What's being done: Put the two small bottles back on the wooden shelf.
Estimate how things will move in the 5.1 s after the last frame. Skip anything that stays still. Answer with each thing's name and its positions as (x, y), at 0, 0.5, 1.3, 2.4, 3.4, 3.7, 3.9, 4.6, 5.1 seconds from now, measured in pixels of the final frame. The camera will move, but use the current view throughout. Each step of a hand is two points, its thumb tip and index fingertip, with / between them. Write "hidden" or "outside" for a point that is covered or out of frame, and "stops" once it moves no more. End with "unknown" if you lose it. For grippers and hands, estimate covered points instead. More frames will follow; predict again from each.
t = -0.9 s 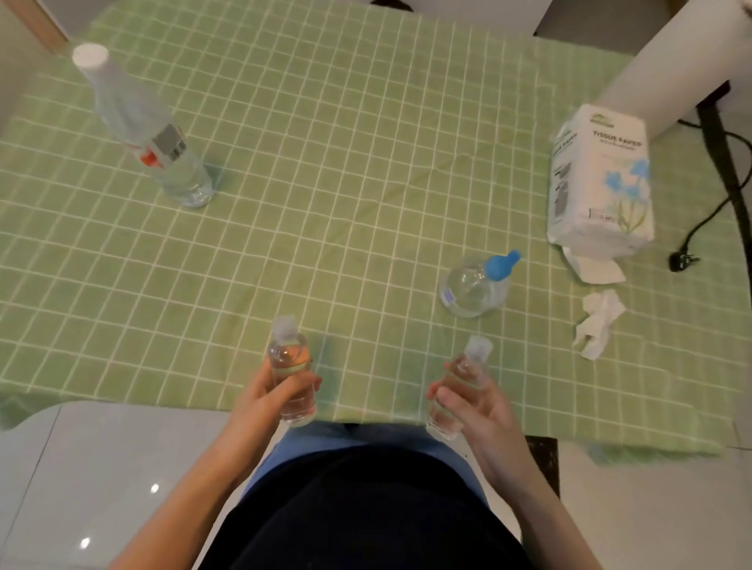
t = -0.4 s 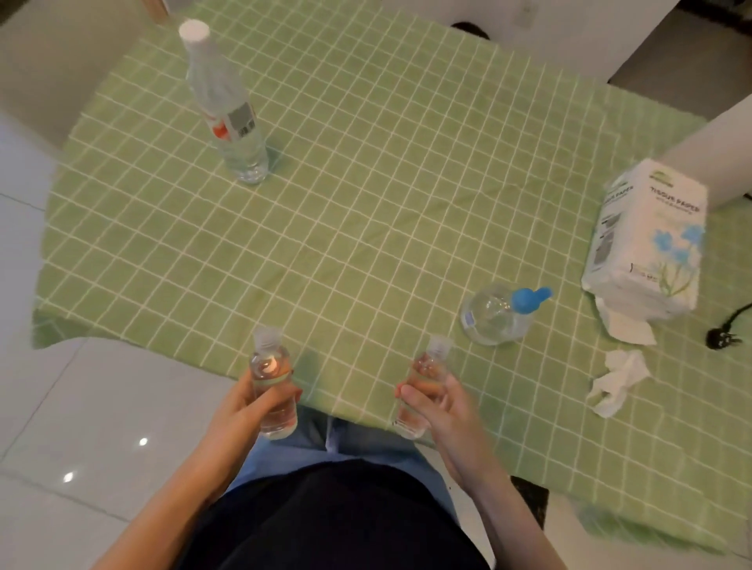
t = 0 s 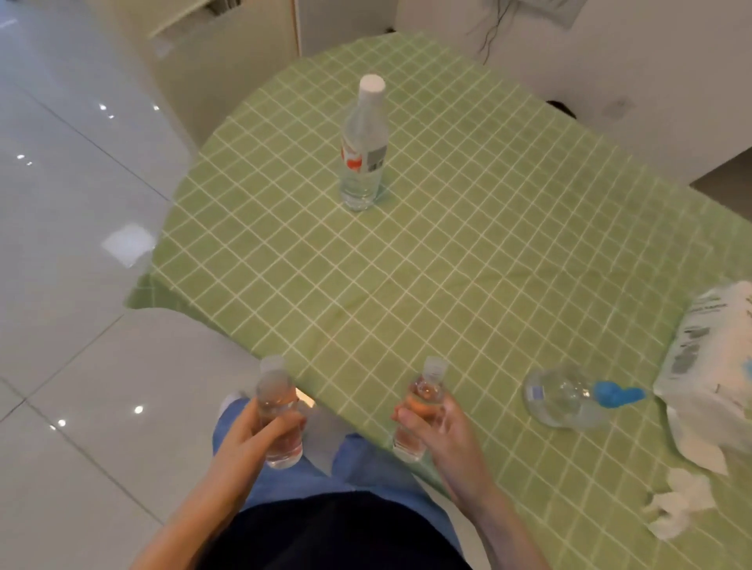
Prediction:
small clear bottle with translucent cap: (278, 415) (71, 360) outside outside outside outside outside outside outside
small clear bottle with translucent cap: (421, 410) (211, 334) outside outside outside outside outside outside outside
left hand: (306, 416)/(302, 402) (83, 359)/(109, 347) outside outside outside outside outside outside outside
right hand: (398, 418)/(402, 388) (186, 344)/(198, 324) outside outside outside outside outside outside outside

